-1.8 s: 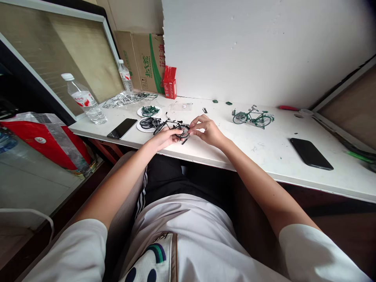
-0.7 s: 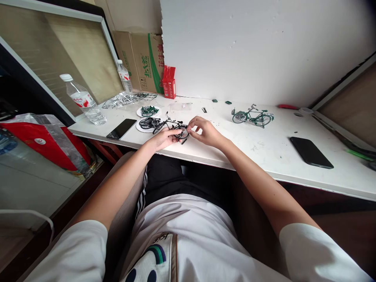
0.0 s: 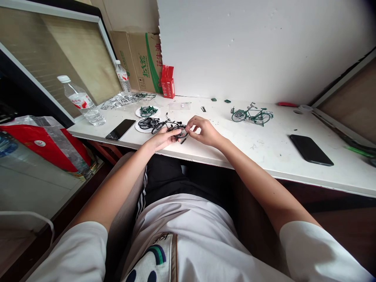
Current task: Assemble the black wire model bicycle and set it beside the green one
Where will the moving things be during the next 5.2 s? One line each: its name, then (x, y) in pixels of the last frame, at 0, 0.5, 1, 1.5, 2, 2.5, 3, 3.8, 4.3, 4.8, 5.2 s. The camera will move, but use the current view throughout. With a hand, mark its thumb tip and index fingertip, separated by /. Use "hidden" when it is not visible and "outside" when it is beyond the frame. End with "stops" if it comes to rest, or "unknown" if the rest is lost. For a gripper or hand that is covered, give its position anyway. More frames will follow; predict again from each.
small black screwdriver: (183, 140) (183, 140) (183, 140) (183, 141) (196, 123) (189, 120) (188, 120) stops
right hand: (186, 131)/(186, 131) (186, 130)/(186, 131) (187, 128)/(187, 128) (185, 141)/(181, 142) (192, 123)/(193, 125) (192, 118)/(191, 116) (190, 119)/(190, 118) (190, 120)/(189, 119) (190, 122)/(188, 121) stops

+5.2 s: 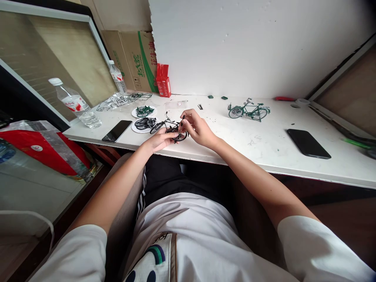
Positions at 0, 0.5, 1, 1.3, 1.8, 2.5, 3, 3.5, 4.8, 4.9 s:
small black screwdriver: (181, 121) (180, 122) (180, 123) (180, 123) (179, 123) (193, 118) (214, 128) hidden hidden hidden
left hand: (179, 135)/(180, 130) (179, 136)/(179, 131) (179, 136)/(179, 131) (179, 136)/(180, 131) (180, 135)/(180, 131) (178, 130)/(177, 129) (179, 132)/(178, 130) (180, 133)/(177, 130) (191, 133)/(186, 131) (191, 134)/(187, 130)
right hand: (184, 122)/(182, 120) (183, 123)/(181, 121) (182, 124)/(180, 122) (182, 124)/(179, 121) (182, 125)/(178, 122) (195, 112)/(194, 111) (211, 129)/(206, 129) (207, 146)/(204, 146) (204, 129)/(203, 134) (203, 130)/(202, 134)

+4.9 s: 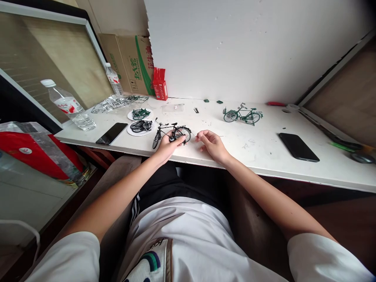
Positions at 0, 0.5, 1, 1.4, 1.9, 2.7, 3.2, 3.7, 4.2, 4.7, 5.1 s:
right hand: (198, 133)/(197, 137) (197, 134)/(196, 139) (198, 135)/(199, 138) (197, 137)/(196, 138) (196, 139)/(196, 138) (195, 140)/(194, 141) (196, 139)/(197, 137) (193, 143)/(190, 142) (194, 146)/(191, 143) stops

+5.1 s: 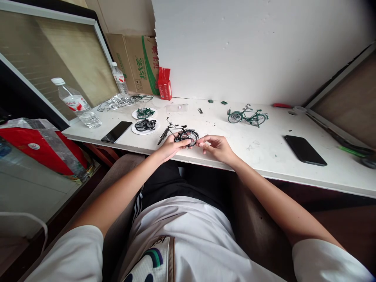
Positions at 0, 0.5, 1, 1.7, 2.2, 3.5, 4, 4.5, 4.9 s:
black wire model bicycle: (178, 135) (178, 135) (179, 136) (182, 139) (183, 139) (183, 140) (182, 138) (181, 137) (184, 141)
left hand: (193, 141)/(190, 136) (191, 141)/(191, 137) (191, 143)/(191, 139) (193, 146)/(194, 144) (194, 146)/(195, 144) (194, 144)/(195, 143) (193, 142)/(193, 140) (191, 141)/(189, 140) (196, 146)/(196, 143)
right hand: (199, 146)/(197, 143) (199, 145)/(197, 143) (200, 145)/(197, 145) (202, 145)/(196, 148) (200, 146)/(195, 144) (200, 145)/(198, 143) (216, 129)/(211, 129) (217, 135)/(215, 136) (217, 131)/(213, 125)

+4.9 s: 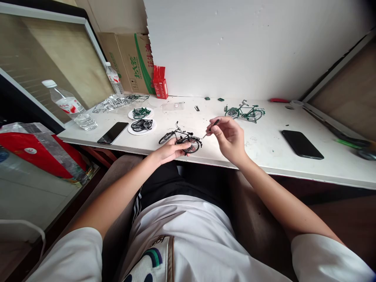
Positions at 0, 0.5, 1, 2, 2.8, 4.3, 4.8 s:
small black screwdriver: (211, 128) (198, 135) (198, 135) (194, 135) stops
right hand: (212, 128)/(209, 123) (201, 139)/(200, 133) (200, 139)/(200, 134) (198, 141)/(191, 130) (198, 138)/(193, 130) (196, 137)/(193, 132) (195, 138)/(192, 133)

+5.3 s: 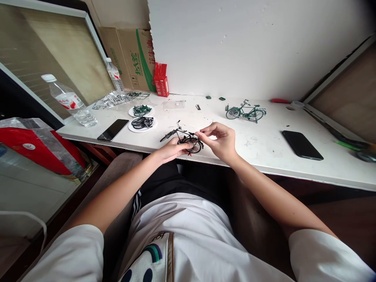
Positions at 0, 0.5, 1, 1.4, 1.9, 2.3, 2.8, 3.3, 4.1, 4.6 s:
black wire model bicycle: (182, 139) (182, 139) (182, 139) (182, 139) (182, 139) (182, 139) (181, 133) (180, 131) (183, 133) (187, 127)
small black screwdriver: (197, 133) (195, 132) (195, 133) (196, 133) (196, 135) (196, 135) (209, 131) (220, 129) (220, 129) hidden
left hand: (196, 146)/(196, 140) (196, 145)/(195, 141) (196, 145)/(195, 141) (195, 145)/(195, 141) (196, 146)/(196, 141) (196, 146)/(196, 141) (193, 136)/(191, 134) (192, 132)/(191, 130) (193, 136)/(191, 128) (175, 122)/(179, 124)
right hand: (197, 135)/(200, 132) (196, 136)/(194, 130) (194, 138)/(194, 132) (196, 137)/(196, 132) (196, 138)/(201, 135) (196, 138)/(201, 135) (214, 128)/(211, 131) (195, 140)/(198, 129) (198, 135)/(193, 136) (204, 128)/(201, 132)

